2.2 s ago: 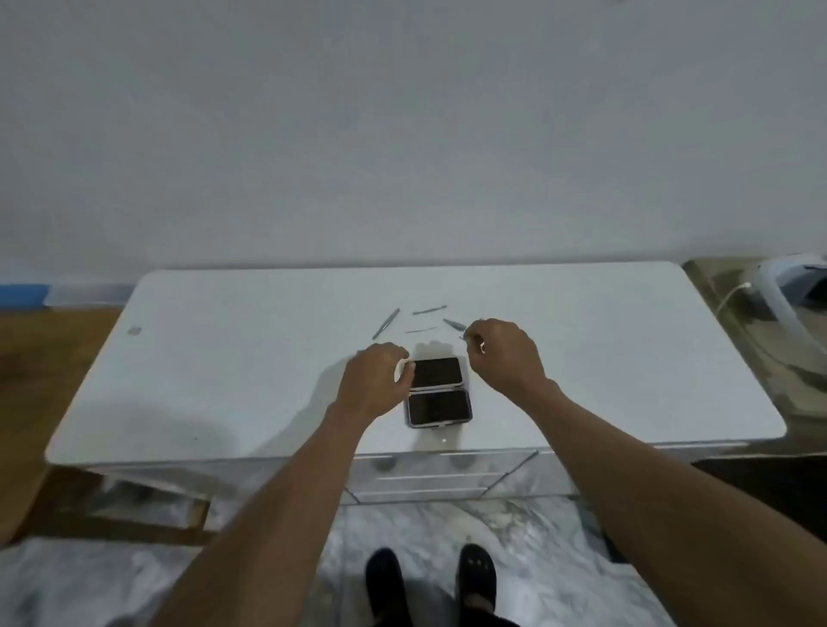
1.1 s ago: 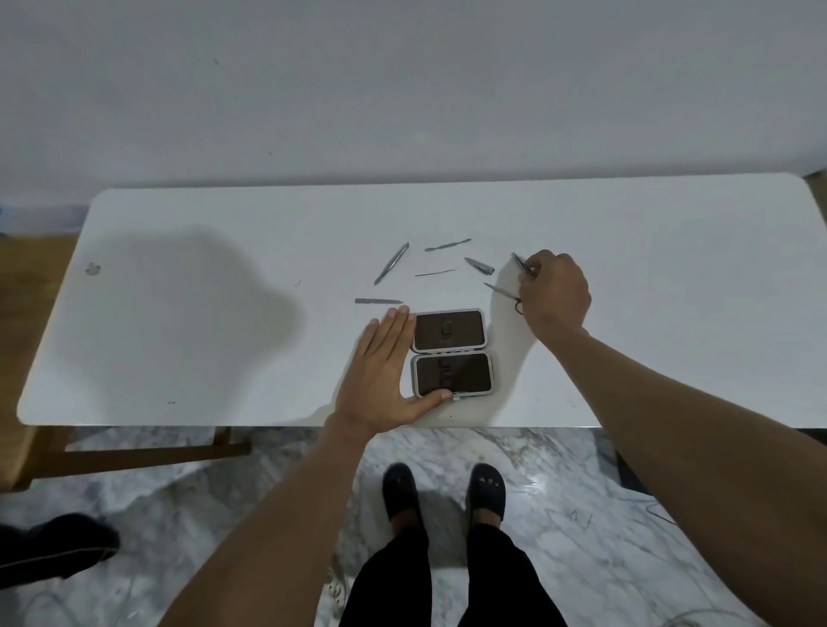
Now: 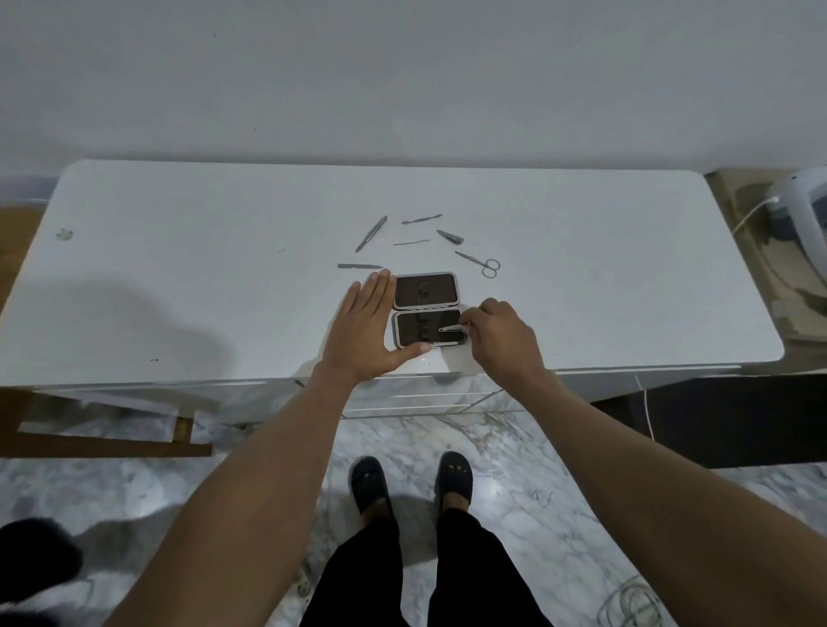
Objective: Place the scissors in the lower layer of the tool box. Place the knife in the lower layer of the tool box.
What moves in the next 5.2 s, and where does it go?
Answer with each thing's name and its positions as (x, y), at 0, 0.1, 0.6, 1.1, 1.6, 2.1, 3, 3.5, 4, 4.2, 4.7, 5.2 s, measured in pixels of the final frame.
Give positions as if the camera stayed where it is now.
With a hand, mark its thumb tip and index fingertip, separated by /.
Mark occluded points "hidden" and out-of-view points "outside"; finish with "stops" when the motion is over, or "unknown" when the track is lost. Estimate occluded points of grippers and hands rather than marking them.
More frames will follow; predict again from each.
silver nail clipper: (454, 328) (446, 331) (423, 336) stops
small metal scissors: (481, 264) (481, 264) (481, 264) (481, 261) (475, 264) (467, 310) (429, 324) stops
tapered silver nail clipper: (451, 237) (451, 237) (451, 237) (451, 237) (451, 237) (451, 237) (451, 237) (451, 237) (451, 237) (451, 237) (451, 236) (464, 252)
right hand: (468, 321)/(466, 318) (461, 323)/(458, 320) (438, 332)/(437, 327) (498, 264)/(497, 262) (497, 272)/(498, 271) (490, 307)/(483, 306) (454, 321)/(452, 318) (454, 321)/(452, 318) (456, 265)/(460, 267) (466, 239)/(471, 234) (460, 238)/(461, 237) (467, 250)/(463, 249)

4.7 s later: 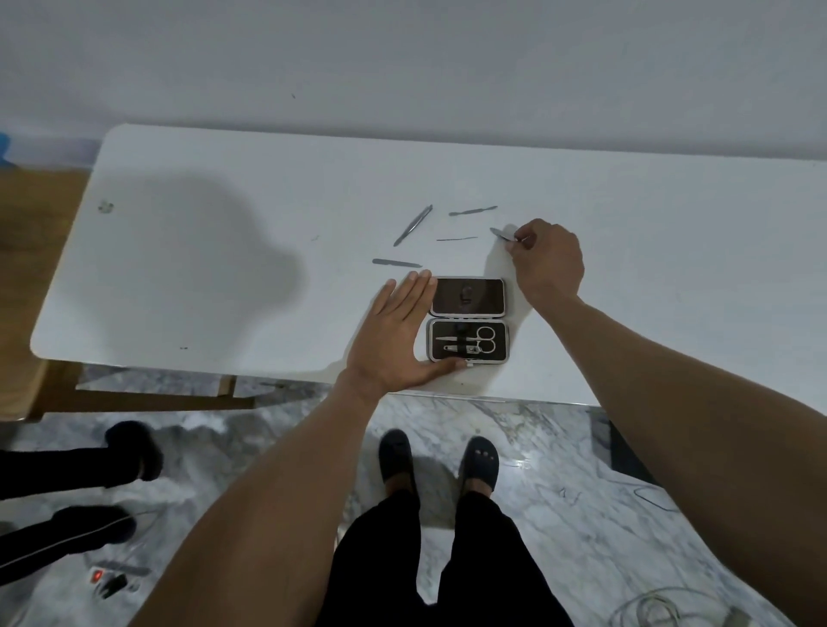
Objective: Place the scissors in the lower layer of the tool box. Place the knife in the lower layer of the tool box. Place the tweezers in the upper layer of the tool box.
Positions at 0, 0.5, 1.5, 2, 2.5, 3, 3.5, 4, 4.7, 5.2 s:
tapered silver nail clipper: (504, 235) (518, 261) (480, 327) (463, 328) stops
flat metal nail file: (397, 264) (397, 264) (397, 264) (397, 264) (397, 264) (397, 264) (396, 263) (411, 250) (431, 255) (495, 302)
right hand: (515, 240)/(516, 237) (521, 261)/(517, 257) (483, 327)/(484, 323) (477, 332)/(479, 324) (473, 334)/(474, 332) (461, 281)/(461, 280) (422, 259)/(419, 254) (434, 248)/(430, 250) (459, 259)/(457, 258) (522, 303)/(519, 300)

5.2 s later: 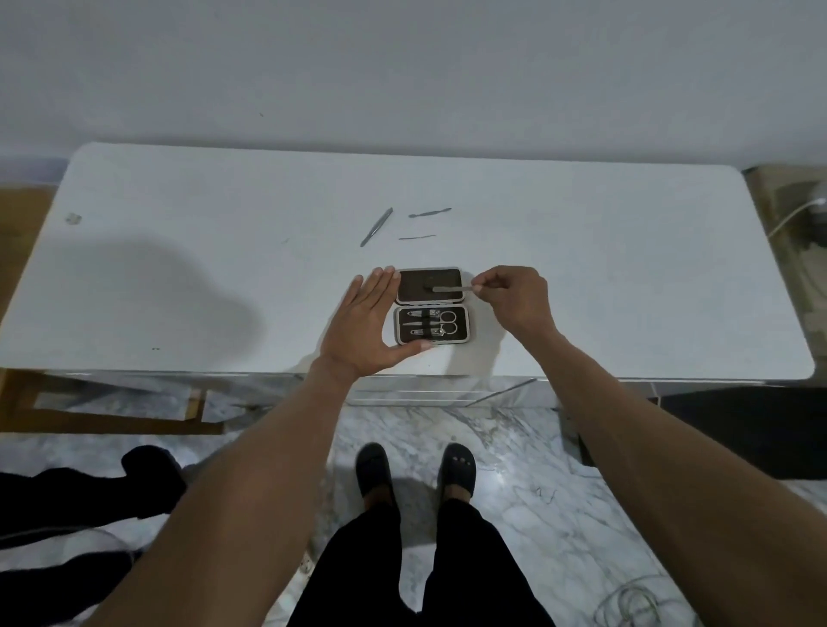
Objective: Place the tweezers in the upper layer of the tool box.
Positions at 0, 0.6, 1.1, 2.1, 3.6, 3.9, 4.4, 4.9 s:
flat metal nail file: (454, 288) (453, 294) (453, 292) (429, 293) stops
metal tweezers: (377, 226) (377, 226) (377, 226) (377, 226) (411, 214) (440, 246) (452, 283) (451, 284)
right hand: (477, 288)/(474, 285) (469, 295)/(461, 293) (479, 289)/(464, 290) (454, 262)/(442, 262) (428, 215)/(427, 217) (458, 253)/(460, 257) (482, 278)/(474, 278) (477, 279)/(469, 277)

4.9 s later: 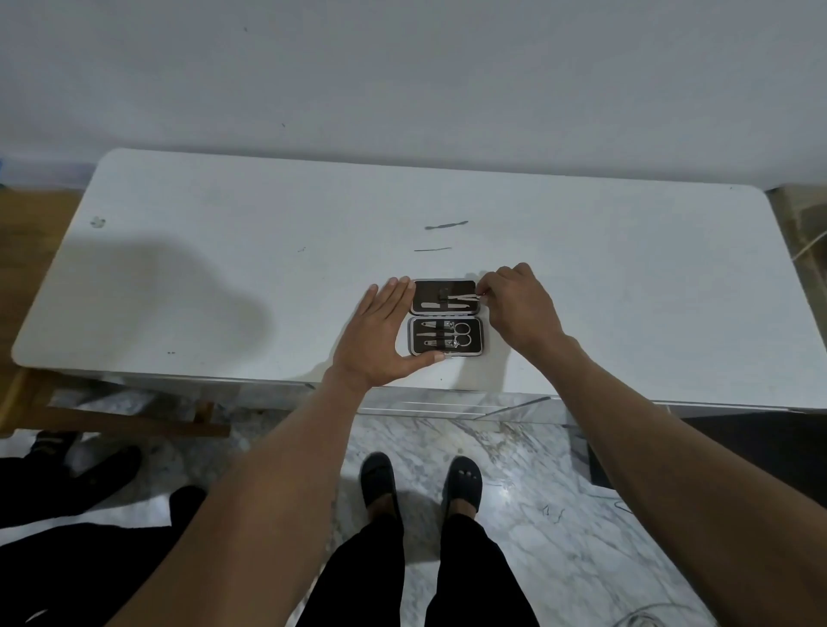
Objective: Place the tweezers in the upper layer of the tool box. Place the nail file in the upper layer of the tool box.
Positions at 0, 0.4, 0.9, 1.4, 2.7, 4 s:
metal tweezers: (467, 297) (467, 297) (447, 297) stops
thin metal pick: (433, 249) (433, 249) (433, 249) (433, 249) (433, 250) (463, 291)
right hand: (493, 293)/(485, 291) (475, 297)/(474, 291) (470, 290)/(465, 292) (463, 286)/(456, 288) (466, 251)/(455, 250) (487, 289)/(477, 292)

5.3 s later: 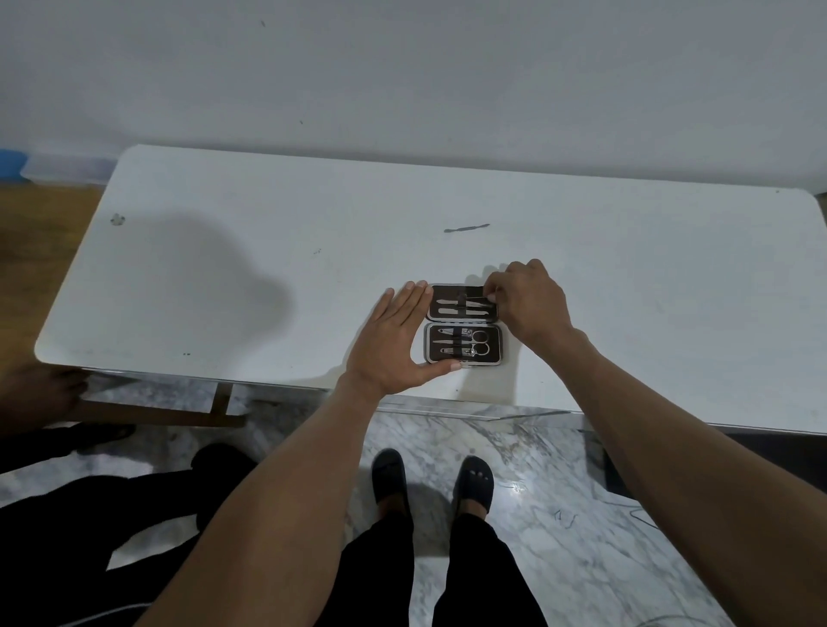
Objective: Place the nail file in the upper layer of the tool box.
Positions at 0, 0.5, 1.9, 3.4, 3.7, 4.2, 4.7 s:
thin metal pick: (479, 296) (459, 298) (459, 295) (459, 295) (459, 295) (459, 295) (465, 286)
slim metal cuticle knife: (467, 228) (467, 228) (462, 230) (462, 290) (458, 290) (459, 288) (466, 281)
right hand: (499, 290)/(492, 293) (484, 290)/(476, 293) (497, 233)/(488, 234) (489, 291)/(478, 289) (489, 289)/(474, 288) (490, 281)/(486, 278) (499, 279)/(495, 274)

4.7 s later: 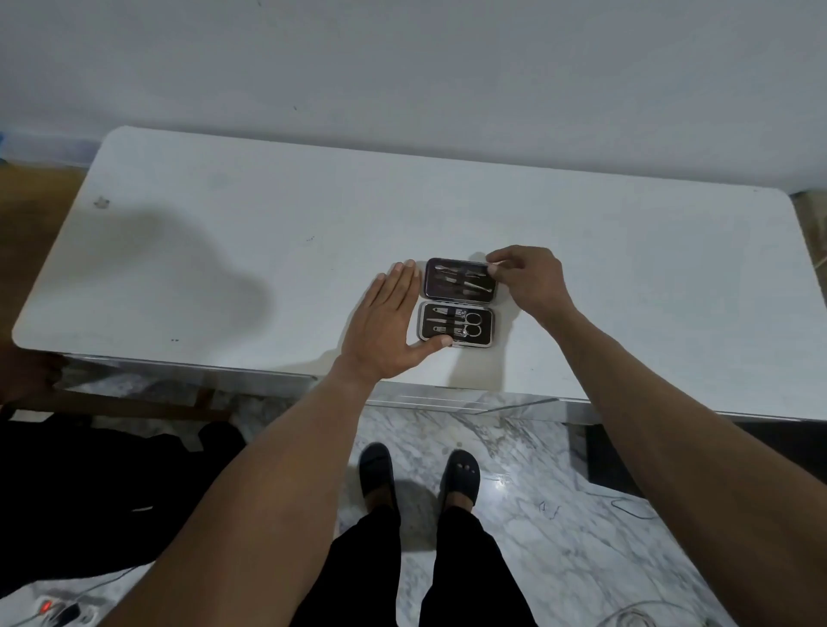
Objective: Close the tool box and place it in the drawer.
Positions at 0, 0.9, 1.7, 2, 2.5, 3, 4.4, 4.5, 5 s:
brown checkered manicure case: (457, 303) (458, 322) (456, 321) (458, 323) (458, 323) (458, 323) (458, 323) (458, 323) (451, 322)
white drawer: (443, 394) (443, 394) (443, 394) (443, 394) (443, 394) (434, 396) (423, 503) stops
left hand: (447, 334)/(413, 268) (442, 329)/(413, 274) (439, 331)/(427, 291) (418, 377)/(400, 335) (394, 453)/(367, 406) (386, 423)/(359, 380) (370, 476)/(339, 415) (368, 433)/(334, 377) (380, 350)/(336, 299)
right hand: (492, 267)/(488, 263) (488, 344)/(481, 329) (466, 338)/(482, 298) (478, 381)/(500, 338) (492, 454)/(511, 415) (483, 436)/(512, 396) (485, 484)/(503, 453) (482, 439)/(498, 404) (438, 350)/(464, 300)

